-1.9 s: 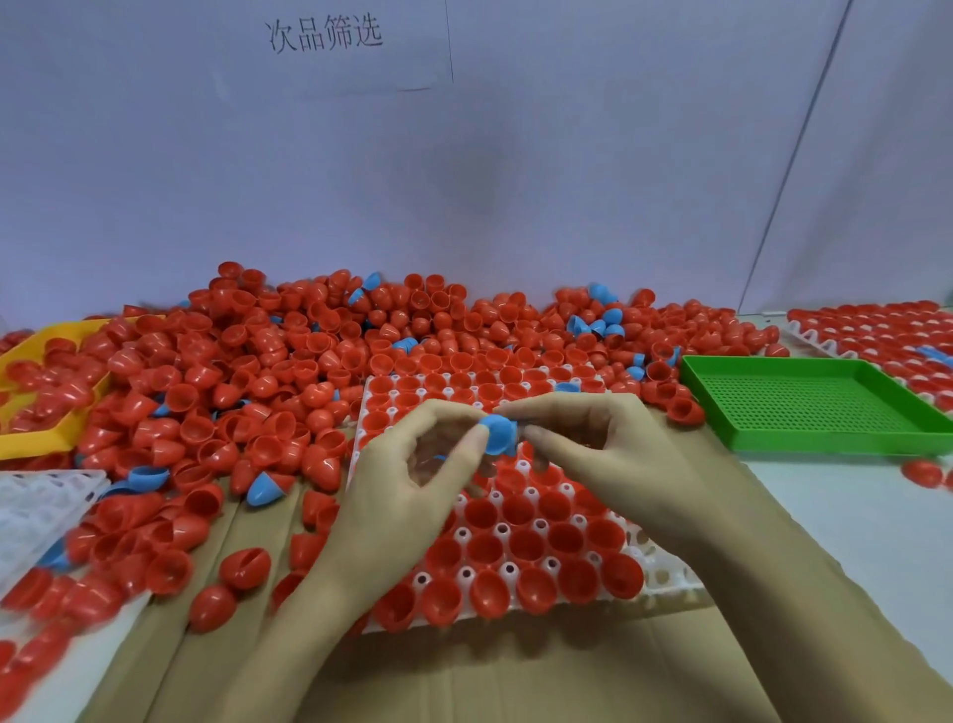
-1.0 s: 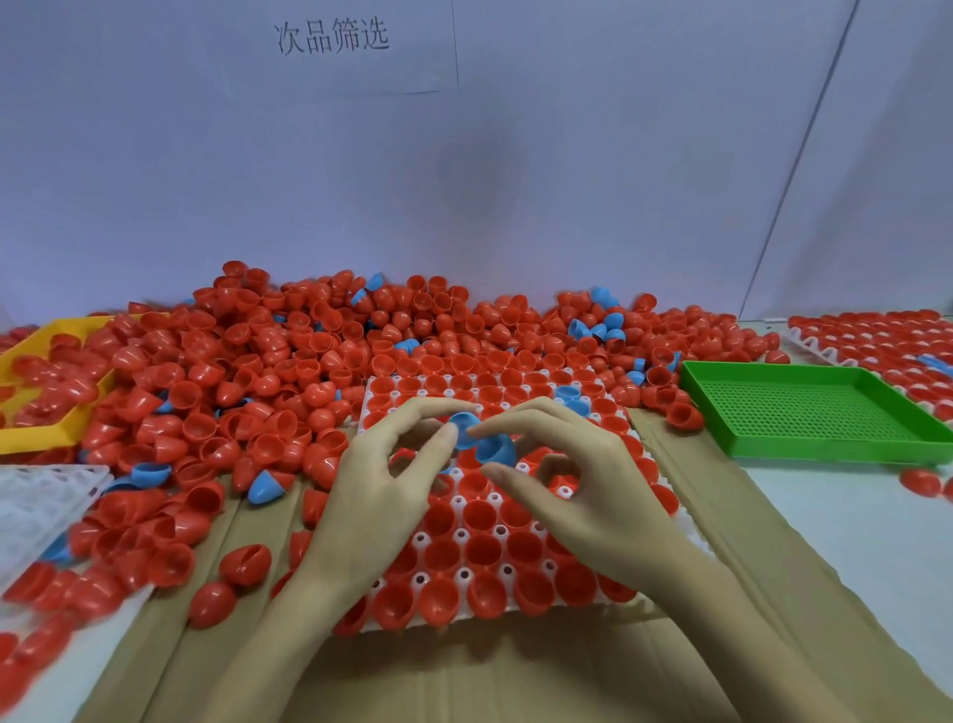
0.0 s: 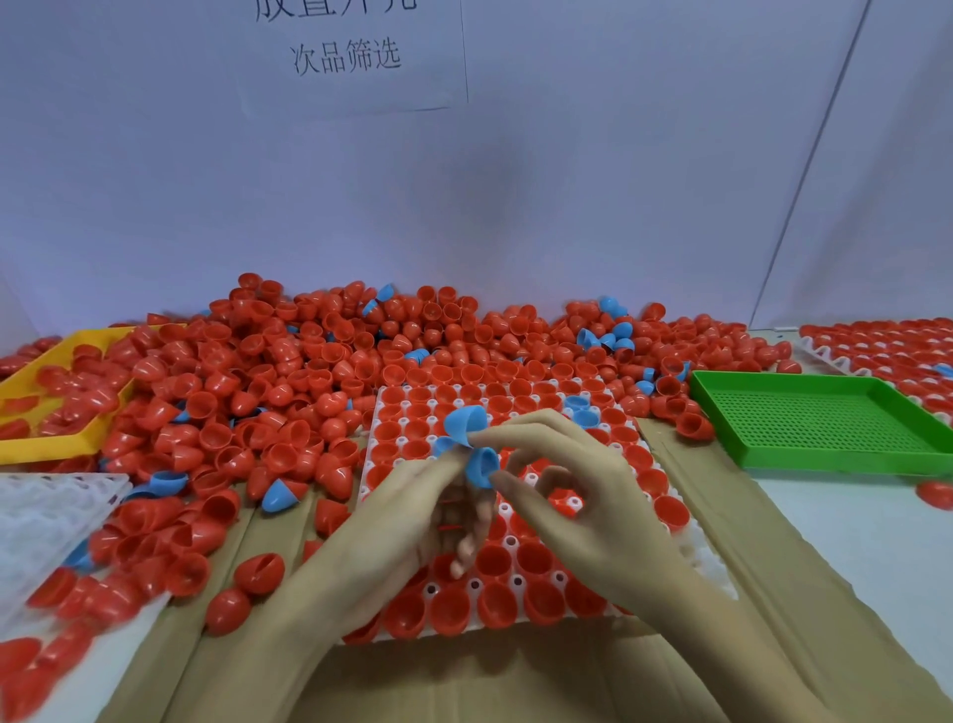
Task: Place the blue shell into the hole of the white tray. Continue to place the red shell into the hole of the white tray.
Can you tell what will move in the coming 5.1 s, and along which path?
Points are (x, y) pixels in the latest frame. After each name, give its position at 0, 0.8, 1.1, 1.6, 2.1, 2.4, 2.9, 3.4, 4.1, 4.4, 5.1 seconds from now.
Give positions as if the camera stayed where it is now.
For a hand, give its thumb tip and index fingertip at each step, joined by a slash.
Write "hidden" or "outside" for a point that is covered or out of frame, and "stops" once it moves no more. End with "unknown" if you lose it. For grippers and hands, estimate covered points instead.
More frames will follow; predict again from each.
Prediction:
blue hinged shell: (474, 446) (647, 533) (665, 569) (669, 576) stops
red hinged shell: hidden hidden hidden hidden hidden hidden (586, 368) (512, 433) (511, 454) (506, 456) (594, 422)
left hand: (485, 424)/(496, 501) (354, 375)/(425, 443) (362, 381)/(430, 450) (363, 381)/(427, 451) (351, 378)/(416, 446) (343, 377)/(411, 443) (427, 406)/(446, 452) (502, 461)/(498, 437) (522, 491)/(499, 447) (534, 500)/(496, 456) (471, 438)/(461, 413)
right hand: (504, 474)/(479, 437) (662, 534)/(647, 520) (665, 560)/(651, 551) (672, 495)/(660, 500) (626, 407)/(616, 402) (632, 404)/(614, 400) (610, 356)/(588, 361) (555, 419)/(525, 427) (537, 443)/(509, 414) (535, 436)/(528, 403) (603, 433)/(596, 417)

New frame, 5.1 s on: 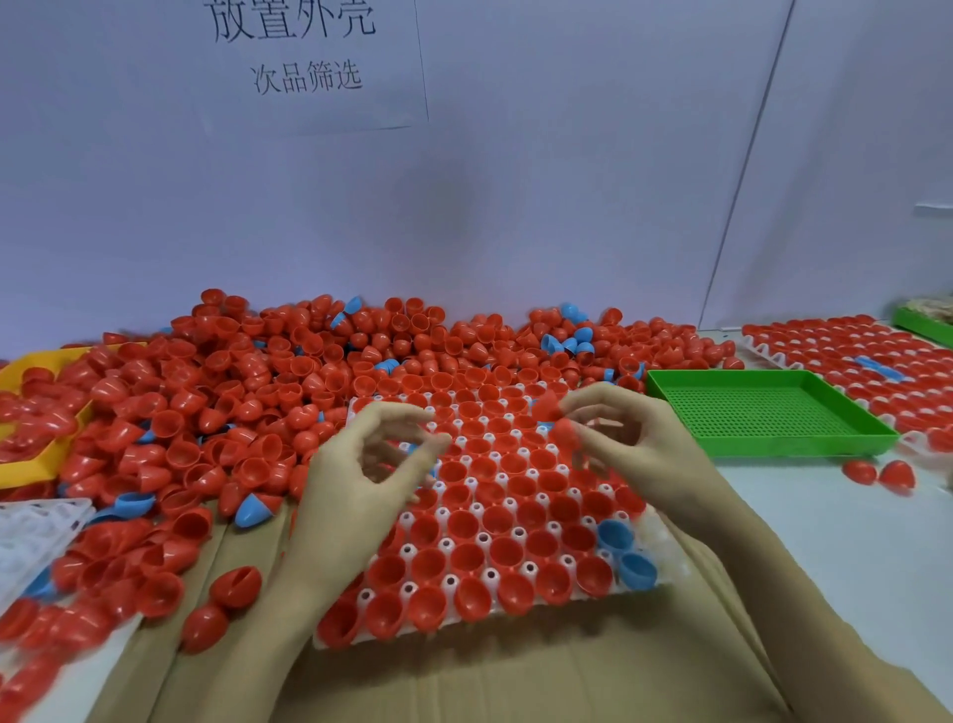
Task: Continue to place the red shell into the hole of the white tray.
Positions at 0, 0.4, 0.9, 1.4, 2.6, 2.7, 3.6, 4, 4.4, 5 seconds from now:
red hinged shell: (555, 420) (671, 535) (692, 567) (704, 586) (680, 574) (682, 566) stops
white tray full of shells: (479, 499) (479, 499) (479, 499) (479, 499) (479, 499) (479, 499) (491, 490) (505, 509) stops
left hand: (441, 441)/(431, 417) (399, 417)/(401, 421) (360, 407)/(368, 417) (347, 403)/(364, 416) (352, 404)/(374, 422) (352, 402)/(374, 423) (353, 432)/(344, 427) (366, 437)/(352, 432) stops
right hand: (564, 430)/(557, 416) (674, 523)/(658, 520) (653, 536)/(651, 544) (630, 532)/(642, 534) (645, 521)/(639, 528) (656, 509)/(644, 515) (599, 401)/(592, 404) (620, 399)/(628, 428) (465, 408)/(465, 375) (488, 390)/(467, 363)

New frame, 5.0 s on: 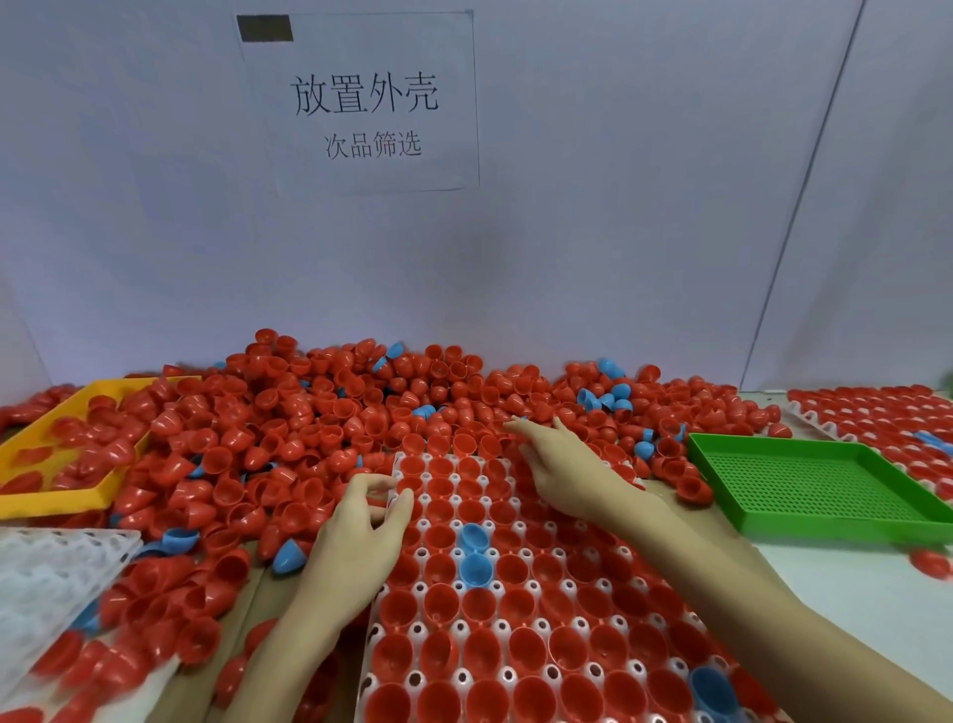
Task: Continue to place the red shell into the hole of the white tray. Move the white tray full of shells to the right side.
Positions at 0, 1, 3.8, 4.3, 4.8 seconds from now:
white tray full of shells: (545, 575) (553, 570) outside (883, 402) (883, 402)
left hand: (404, 485)/(395, 475) (406, 490)/(389, 477) (933, 422)/(847, 407) unknown
right hand: (527, 445)/(506, 417) (596, 412)/(577, 406) (632, 467)/(614, 479) unknown

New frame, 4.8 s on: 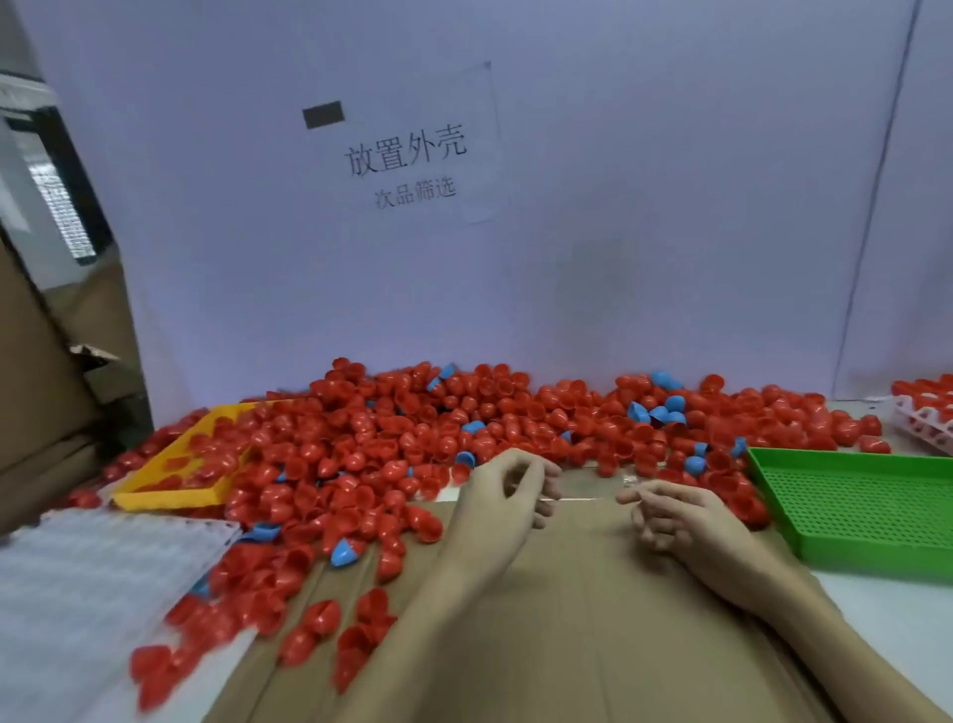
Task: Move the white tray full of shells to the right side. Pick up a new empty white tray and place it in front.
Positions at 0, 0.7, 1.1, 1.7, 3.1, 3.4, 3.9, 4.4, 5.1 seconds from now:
empty white tray: (89, 604) outside outside (604, 632) (560, 606) (574, 588) (575, 587) (556, 604) (546, 604)
left hand: (540, 469)/(562, 479) (165, 599)/(133, 592) (217, 503)/(192, 486) outside (493, 560)/(507, 513) (506, 547)/(515, 510) (470, 493)/(487, 479) (502, 551)/(505, 507) (527, 453)/(527, 420)
right hand: (640, 501)/(622, 511) (636, 500)/(615, 508) (636, 491)/(615, 496) (701, 471)/(700, 451) (632, 467)/(618, 439) (592, 549)/(600, 494) (648, 519)/(627, 513) (677, 476)/(647, 467) (641, 488)/(621, 480)

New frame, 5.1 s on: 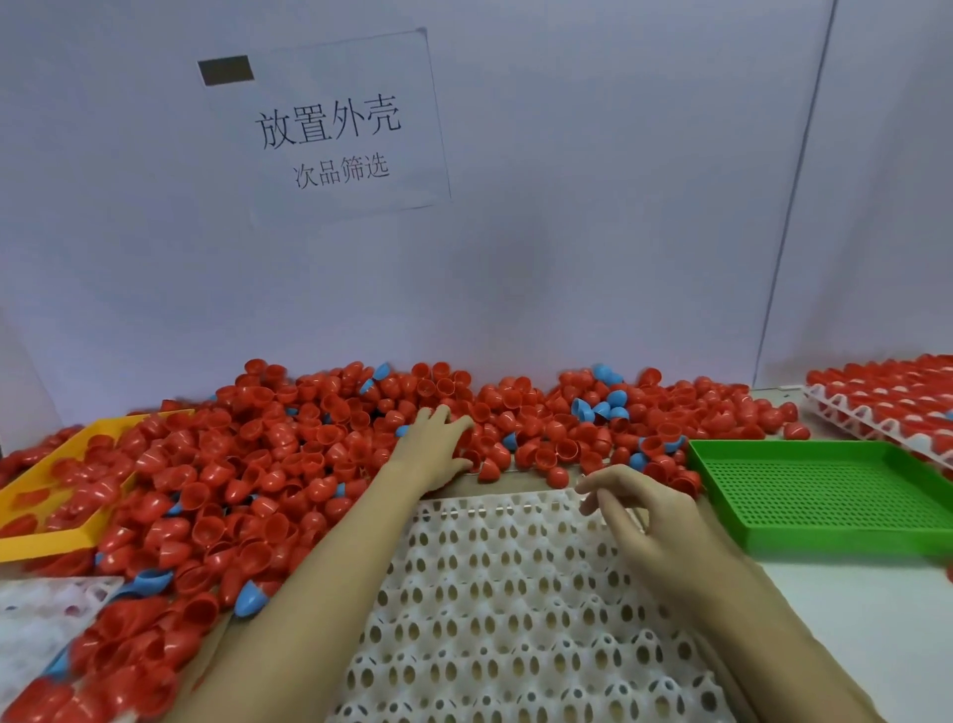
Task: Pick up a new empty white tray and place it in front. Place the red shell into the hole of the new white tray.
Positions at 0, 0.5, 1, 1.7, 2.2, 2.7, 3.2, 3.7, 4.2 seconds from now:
red hinged shell: hidden (458, 496) (510, 516) (493, 536) (491, 540) (336, 476) (406, 507) (492, 544) (493, 537)
left hand: (472, 458)/(471, 423) (469, 498)/(460, 468) (416, 504)/(402, 438) (496, 549)/(484, 507) (475, 517)/(492, 536) (369, 461)/(341, 442) (355, 498)/(352, 505) (509, 561)/(472, 503) (500, 552)/(483, 514)
right hand: (597, 494)/(575, 486) (575, 506)/(555, 485) (523, 553)/(517, 512) (514, 561)/(512, 523) (520, 555)/(501, 514) (529, 536)/(513, 495) (534, 547)/(506, 548) (526, 557)/(500, 512) (530, 545)/(502, 516)

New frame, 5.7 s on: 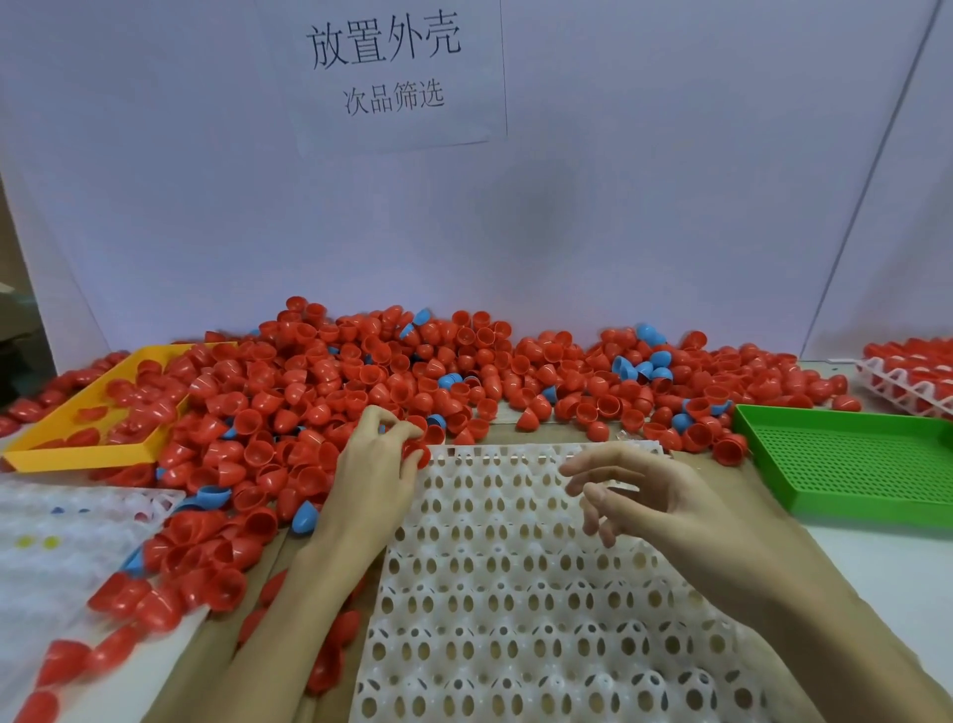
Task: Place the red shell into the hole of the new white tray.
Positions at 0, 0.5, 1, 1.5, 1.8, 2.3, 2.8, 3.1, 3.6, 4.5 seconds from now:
red hinged shell: hidden hidden hidden (549, 364) (494, 428) (514, 442) (546, 428) (527, 440) (531, 438) (456, 429)
left hand: (419, 449)/(422, 427) (405, 446)/(421, 422) (469, 453)/(478, 432) (466, 449)/(475, 438) (499, 432)/(469, 402) (521, 459)/(506, 420) (563, 508)/(512, 410) (523, 447)/(498, 404) (519, 454)/(503, 419) (451, 437)/(445, 435)
right hand: (585, 492)/(567, 475) (606, 473)/(583, 461) (589, 385)/(570, 357) (553, 373)/(546, 350) (504, 442)/(502, 413) (525, 457)/(512, 424) (544, 464)/(555, 426) (547, 443)/(528, 434) (531, 469)/(538, 433) (527, 475)/(525, 436)

